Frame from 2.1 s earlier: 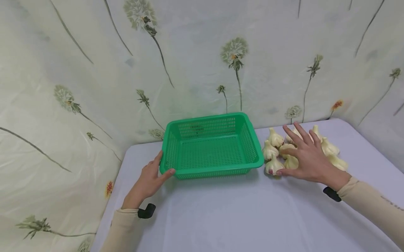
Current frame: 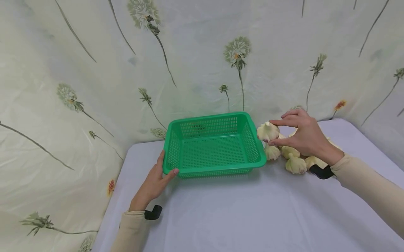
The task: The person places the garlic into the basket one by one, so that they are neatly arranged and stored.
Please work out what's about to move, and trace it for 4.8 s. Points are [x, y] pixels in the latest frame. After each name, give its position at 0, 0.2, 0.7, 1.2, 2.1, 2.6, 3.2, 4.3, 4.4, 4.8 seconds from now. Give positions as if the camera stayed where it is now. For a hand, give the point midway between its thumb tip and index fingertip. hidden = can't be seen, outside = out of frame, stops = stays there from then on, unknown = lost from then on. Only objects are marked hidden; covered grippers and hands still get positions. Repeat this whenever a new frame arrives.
white garlic bulb: [268, 132] [263, 127] [246, 122] [223, 119] [196, 127] [192, 132] [191, 135] [191, 138] stops
right hand: [276, 134] [272, 129] [255, 123] [231, 120] [205, 128] [201, 132] [200, 135] [201, 138] [202, 137] [208, 133]

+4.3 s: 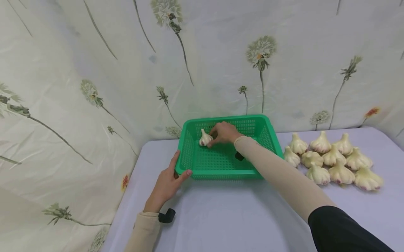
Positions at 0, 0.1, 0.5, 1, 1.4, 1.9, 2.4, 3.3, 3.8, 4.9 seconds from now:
white garlic bulb: [318, 175] [318, 175] [318, 175] [318, 175] [318, 175] [318, 175] [320, 176] [316, 170] [306, 148] [266, 128]
right hand: [216, 140] [216, 139] [223, 135] [253, 125] [286, 139] [316, 165] [322, 177] [319, 171] [310, 150] [271, 132]

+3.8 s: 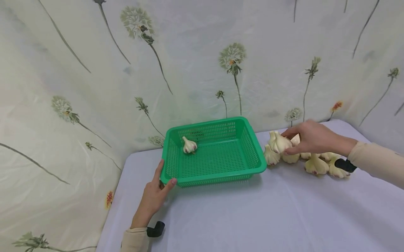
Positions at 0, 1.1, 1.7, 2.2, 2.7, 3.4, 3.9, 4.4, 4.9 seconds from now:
white garlic bulb: [281, 144] [244, 129] [228, 128] [217, 128] [208, 133] [205, 139] [205, 142] stops
right hand: [286, 146] [251, 132] [235, 130] [225, 129] [216, 133] [213, 140] [214, 143] stops

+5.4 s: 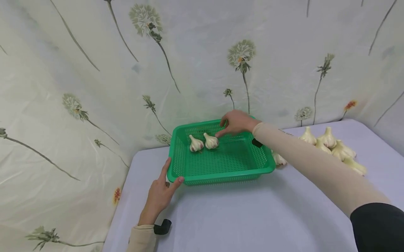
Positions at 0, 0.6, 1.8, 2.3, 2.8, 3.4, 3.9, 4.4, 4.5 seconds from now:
white garlic bulb: [327, 166] [327, 166] [327, 166] [327, 167] [326, 167] [325, 166] [320, 148] [298, 137] [293, 134]
right hand: [226, 132] [265, 127] [335, 169] [329, 168] [328, 168] [328, 165] [324, 151] [304, 138] [300, 136]

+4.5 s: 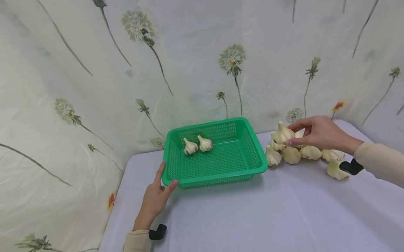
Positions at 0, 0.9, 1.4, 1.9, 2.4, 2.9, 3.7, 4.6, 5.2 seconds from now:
white garlic bulb: [283, 134] [237, 123] [225, 125] [217, 128] [217, 132] [219, 138] [220, 142] stops
right hand: [291, 137] [248, 124] [234, 126] [226, 129] [226, 133] [227, 138] [228, 143] [228, 140] [258, 128]

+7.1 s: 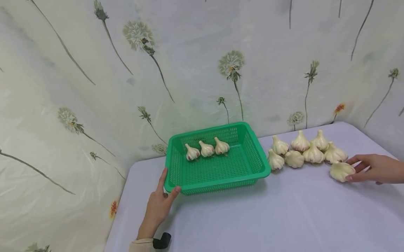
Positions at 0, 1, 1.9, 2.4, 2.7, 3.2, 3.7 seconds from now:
white garlic bulb: [342, 172] [335, 166] [313, 143] [293, 126] [278, 123] [260, 124] [254, 125]
right hand: [349, 169] [339, 166] [319, 145] [299, 126] [284, 123] [267, 125] [261, 126]

